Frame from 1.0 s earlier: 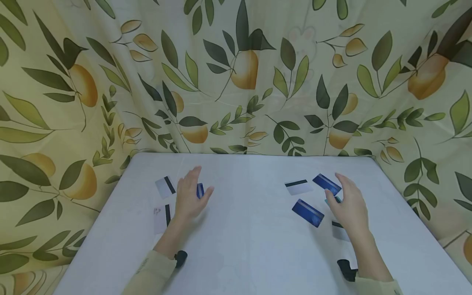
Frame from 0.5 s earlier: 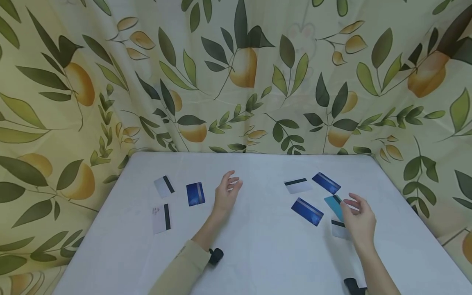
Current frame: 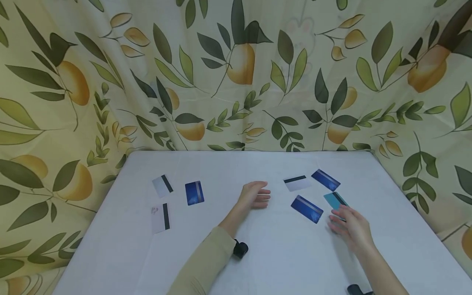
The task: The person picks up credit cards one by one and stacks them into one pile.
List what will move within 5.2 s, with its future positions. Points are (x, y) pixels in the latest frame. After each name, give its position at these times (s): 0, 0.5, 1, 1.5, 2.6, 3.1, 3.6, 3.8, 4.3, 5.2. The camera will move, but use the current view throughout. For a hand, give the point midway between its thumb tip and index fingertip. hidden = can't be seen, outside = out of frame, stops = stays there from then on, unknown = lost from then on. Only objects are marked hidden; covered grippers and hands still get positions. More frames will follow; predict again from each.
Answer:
dark blue credit card: (307, 209) (307, 209) (308, 209) (309, 209) (307, 211) (305, 210) (298, 201) (292, 197) (275, 192) (255, 200)
left hand: (274, 183) (291, 189) (299, 191) (298, 193) (299, 197) (299, 202) (293, 198) (287, 195) (270, 191) (252, 198)
right hand: (347, 205) (342, 209) (344, 214) (341, 212) (338, 214) (333, 213) (321, 203) (314, 197) (298, 194) (277, 200)

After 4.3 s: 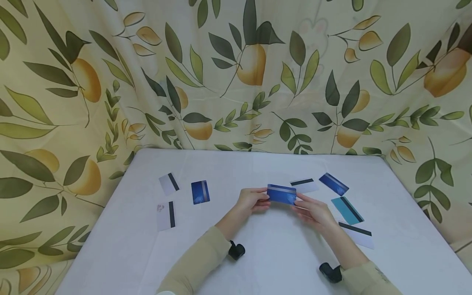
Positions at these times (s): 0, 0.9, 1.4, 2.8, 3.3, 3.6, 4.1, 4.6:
dark blue credit card: (282, 194) (261, 201) (258, 204) stops
left hand: (277, 193) (258, 200) (254, 203) stops
right hand: (305, 197) (284, 203) (280, 204) stops

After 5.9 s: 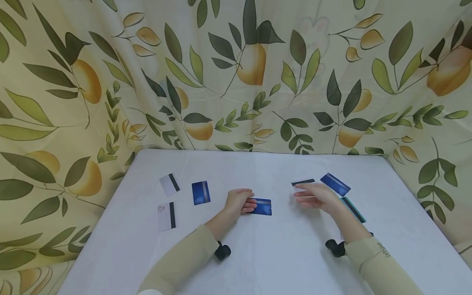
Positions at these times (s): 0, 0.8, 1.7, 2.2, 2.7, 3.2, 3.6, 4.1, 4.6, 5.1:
left hand: (261, 192) (288, 182) (294, 183) (296, 183) (296, 182) (294, 182) (293, 183) stops
right hand: (305, 185) (333, 175) (338, 176) (336, 176) (333, 179) (333, 179) (333, 178) (331, 181) (328, 185) (323, 187)

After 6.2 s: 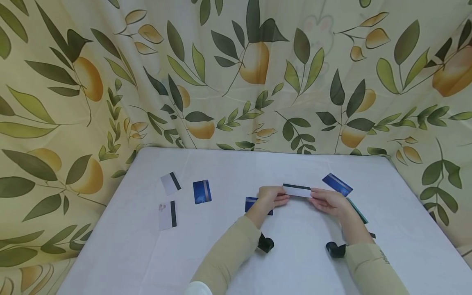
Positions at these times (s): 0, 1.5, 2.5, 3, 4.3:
white card with black stripe: (297, 191) (276, 196) (261, 202) (259, 205) (260, 206)
left hand: (293, 189) (270, 194) (256, 200) (256, 203) (256, 204)
right hand: (316, 190) (298, 196) (283, 201) (281, 204) (280, 206)

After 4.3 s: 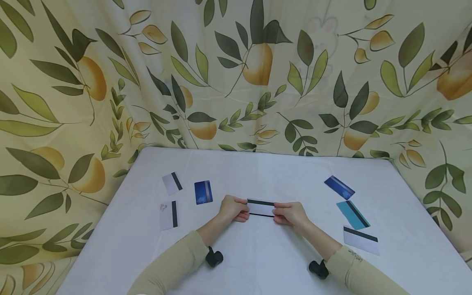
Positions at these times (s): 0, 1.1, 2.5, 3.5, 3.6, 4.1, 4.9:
left hand: (258, 206) (258, 207) (257, 207) (263, 203) (267, 204) (287, 211) (314, 219)
right hand: (281, 208) (281, 209) (282, 209) (294, 205) (297, 205) (316, 209) (362, 218)

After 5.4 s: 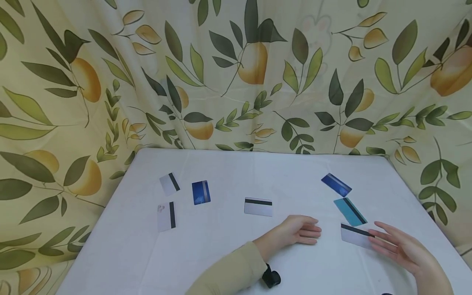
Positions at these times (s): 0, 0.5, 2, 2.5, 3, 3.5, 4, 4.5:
white card with black stripe: (358, 237) (358, 237) (358, 237) (355, 237) (354, 238) (352, 238) (350, 237) (347, 237)
left hand: (325, 220) (335, 223) (348, 230) (346, 230) (347, 231) (345, 231) (342, 233) (340, 233)
right hand: (387, 223) (395, 227) (388, 234) (387, 234) (392, 236) (390, 238) (384, 237) (375, 240)

